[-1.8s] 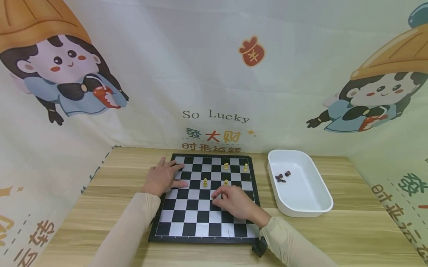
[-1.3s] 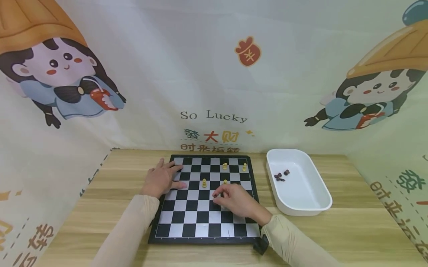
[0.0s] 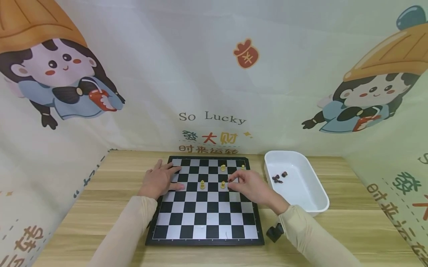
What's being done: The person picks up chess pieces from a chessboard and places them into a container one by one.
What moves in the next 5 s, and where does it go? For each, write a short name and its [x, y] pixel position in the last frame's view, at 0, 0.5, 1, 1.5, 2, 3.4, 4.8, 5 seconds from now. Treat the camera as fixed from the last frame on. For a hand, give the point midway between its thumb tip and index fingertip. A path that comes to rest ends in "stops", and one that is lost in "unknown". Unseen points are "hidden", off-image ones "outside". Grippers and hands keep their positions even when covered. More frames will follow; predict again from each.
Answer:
dark brown chess pawn: [229, 181] [240, 171] [254, 164] [267, 160] [278, 162] [287, 180] stops
right hand: [222, 179] [232, 170] [244, 163] [258, 161] [268, 162] [254, 161] [221, 173] [219, 175]

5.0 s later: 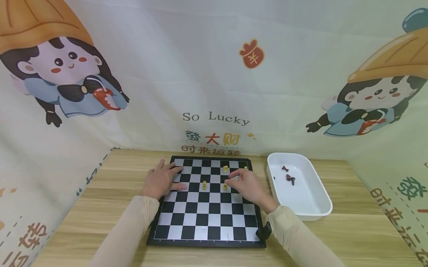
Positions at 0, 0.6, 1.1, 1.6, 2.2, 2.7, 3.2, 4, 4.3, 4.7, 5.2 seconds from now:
cream chess pawn: [225, 186] [226, 185] [226, 185] [225, 185] [227, 182] [234, 178] [243, 172] [261, 157] [270, 154] [280, 156] [286, 160]
right hand: [221, 176] [219, 180] [218, 181] [219, 182] [219, 179] [226, 176] [234, 169] [251, 157] [260, 153] [270, 155] [274, 160]

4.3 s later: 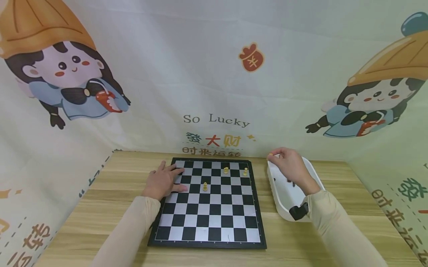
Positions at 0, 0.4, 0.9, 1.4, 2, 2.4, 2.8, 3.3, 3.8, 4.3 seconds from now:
cream chess pawn: [270, 156] [280, 157] [285, 161] [278, 187] stops
right hand: [261, 155] [270, 156] [274, 161] [275, 161] [267, 160] [255, 161] [244, 161] [230, 164] [216, 171] [207, 177]

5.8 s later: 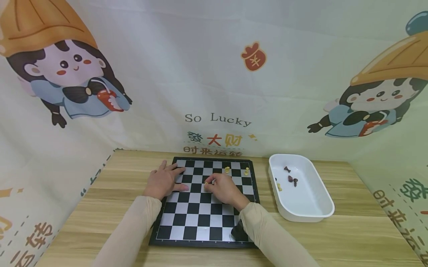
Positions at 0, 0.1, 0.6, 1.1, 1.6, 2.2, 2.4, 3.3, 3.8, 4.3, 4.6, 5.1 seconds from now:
tall cream chess piece: [207, 185] [207, 184] [214, 179] [224, 170] [242, 164] [264, 159] [270, 160] [277, 179] stops
right hand: [201, 181] [201, 180] [207, 175] [217, 166] [233, 160] [255, 156] [261, 156] [273, 159] [269, 158] [255, 154] [246, 156] [240, 159]

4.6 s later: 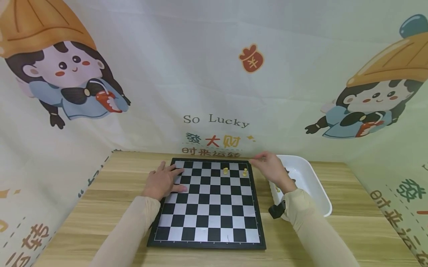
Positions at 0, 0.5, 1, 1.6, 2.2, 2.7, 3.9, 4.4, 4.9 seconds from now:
slim cream chess piece: [245, 173] [245, 173] [245, 172] [246, 171] [245, 170] [246, 166] [262, 154] [279, 154] [291, 160]
right hand: [245, 157] [238, 160] [239, 165] [238, 168] [237, 169] [237, 165] [252, 154] [268, 155] [278, 159]

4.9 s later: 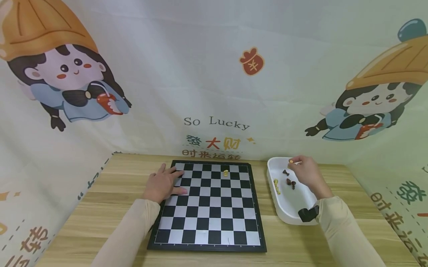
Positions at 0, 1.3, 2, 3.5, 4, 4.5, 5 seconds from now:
slim cream chess piece: [291, 162] [282, 193] stops
right hand: [279, 161] [269, 159] [250, 159] [225, 164] [222, 168] [219, 169] [218, 169]

